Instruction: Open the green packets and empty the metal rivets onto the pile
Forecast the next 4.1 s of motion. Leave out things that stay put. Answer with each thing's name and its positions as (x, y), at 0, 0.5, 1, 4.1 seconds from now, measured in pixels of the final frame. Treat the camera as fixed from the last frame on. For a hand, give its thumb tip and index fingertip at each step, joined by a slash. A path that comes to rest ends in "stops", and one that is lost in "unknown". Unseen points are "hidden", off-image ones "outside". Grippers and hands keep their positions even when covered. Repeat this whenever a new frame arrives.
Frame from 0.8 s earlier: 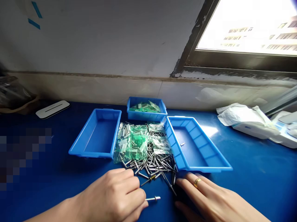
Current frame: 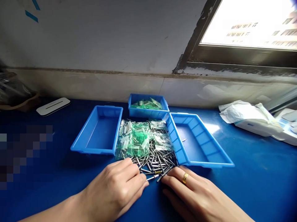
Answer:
silver metal rivet: (153, 178) (154, 183) (156, 195) (162, 198)
left hand: (146, 179)/(143, 189) (150, 188)/(149, 189) (151, 195)/(141, 208) (159, 206)/(165, 216)
right hand: (174, 183)/(161, 187) (174, 185)/(166, 196) (173, 187)/(161, 190) unknown

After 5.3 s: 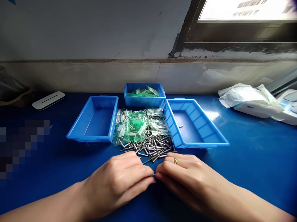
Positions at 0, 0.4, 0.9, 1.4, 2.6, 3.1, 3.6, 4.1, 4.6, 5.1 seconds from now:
silver metal rivet: (155, 175) (155, 173) (152, 172) (158, 185) (157, 171) (160, 170) (157, 169) (160, 180) (156, 168) (155, 166)
left hand: (154, 176)/(153, 178) (149, 172)/(158, 175) (147, 169)/(149, 176) (151, 180)/(161, 185) (146, 169)/(148, 173) (149, 178)/(158, 170) (145, 169)/(150, 172) (147, 175)/(146, 190) (148, 168)/(154, 170) (144, 167)/(142, 177)
right hand: (159, 170)/(167, 188) (164, 167)/(165, 184) (167, 167)/(164, 179) (162, 175)/(159, 188) (165, 170)/(168, 186) (163, 170)/(166, 187) (165, 169)/(166, 183) (169, 172)/(160, 173) (165, 166)/(160, 178) (163, 167)/(158, 174)

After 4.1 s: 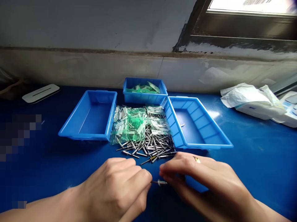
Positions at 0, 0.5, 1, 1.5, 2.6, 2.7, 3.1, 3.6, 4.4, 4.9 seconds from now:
silver metal rivet: (159, 183) (155, 169) (154, 166) hidden (150, 168) (149, 170) (149, 168) (183, 114) stops
left hand: (146, 177)/(144, 192) (147, 171)/(154, 172) (143, 168)/(141, 179) (150, 178)/(160, 178) (148, 171)/(150, 176) (147, 170)/(144, 179) (144, 165)/(142, 169) (142, 165)/(144, 168) (139, 167)/(133, 180) (138, 169)/(131, 184)
right hand: (169, 174)/(161, 176) (165, 168)/(160, 180) (162, 168)/(158, 176) (160, 172)/(165, 192) (162, 166)/(165, 182) (162, 167)/(162, 178) (165, 184)/(160, 191) (174, 166)/(158, 166) (172, 152)/(167, 159) (167, 149)/(164, 154)

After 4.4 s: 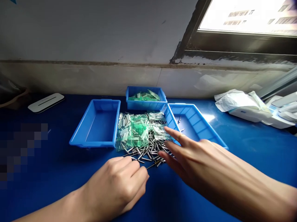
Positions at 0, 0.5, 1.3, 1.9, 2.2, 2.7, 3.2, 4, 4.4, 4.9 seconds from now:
small green plastic packet: (161, 132) (158, 128) (162, 172) (159, 170) (158, 173) (158, 173) (159, 175) (157, 173) (158, 176) (161, 177)
left hand: (146, 171)/(141, 185) (145, 174)/(138, 189) (155, 176)/(151, 182) (154, 177)/(151, 178) (157, 178)/(155, 175) (152, 174)/(152, 178) (153, 183)/(156, 188) (151, 181)/(159, 196) (151, 182)/(163, 195) (150, 176)/(155, 188)
right hand: (175, 156)/(171, 163) (170, 153)/(167, 158) (166, 177)/(161, 182) (161, 179)/(155, 165) (162, 179)/(153, 169) (164, 174)/(152, 163) (163, 172)/(172, 182) (161, 182)/(157, 171) (162, 178)/(157, 161) (163, 180)/(175, 184)

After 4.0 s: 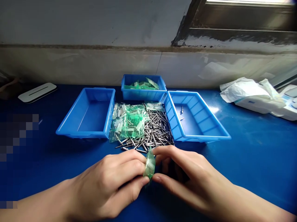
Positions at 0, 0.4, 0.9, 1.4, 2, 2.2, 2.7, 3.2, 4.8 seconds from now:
small green plastic packet: (150, 165) (150, 168) (153, 169) (154, 169) (153, 172) (154, 172) (155, 172) (157, 174) (155, 169)
left hand: (143, 173)/(151, 188) (142, 175)/(155, 188) (141, 168)/(147, 180) (146, 174)/(139, 183) (151, 180)/(140, 189) (149, 175)/(142, 185) (149, 177)/(144, 187) (153, 178)/(145, 187) (146, 173)/(145, 178)
right hand: (154, 174)/(150, 163) (155, 170)/(151, 152) (156, 172)/(169, 176) (157, 171)/(171, 179) (158, 169)/(161, 183) (156, 175)/(161, 184) (157, 176)/(159, 188) (161, 178)/(162, 192) (193, 217)/(198, 219)

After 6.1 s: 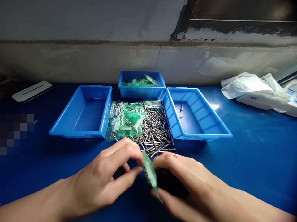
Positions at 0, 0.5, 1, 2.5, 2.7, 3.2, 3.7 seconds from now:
small green plastic packet: (150, 174) (152, 163) (150, 161) (150, 157) (150, 161) (161, 176) (154, 170)
left hand: (136, 165)/(146, 170) (139, 166)/(149, 162) (137, 162)/(151, 162) (138, 162)/(146, 173) (141, 173)/(145, 181) (144, 186)/(156, 183) (141, 173)/(157, 153)
right hand: (156, 187)/(150, 178) (167, 168)/(157, 176) (166, 164)/(152, 164) (163, 159)/(161, 173) (158, 159)/(169, 175) (162, 174)/(169, 197) (146, 188)/(143, 170)

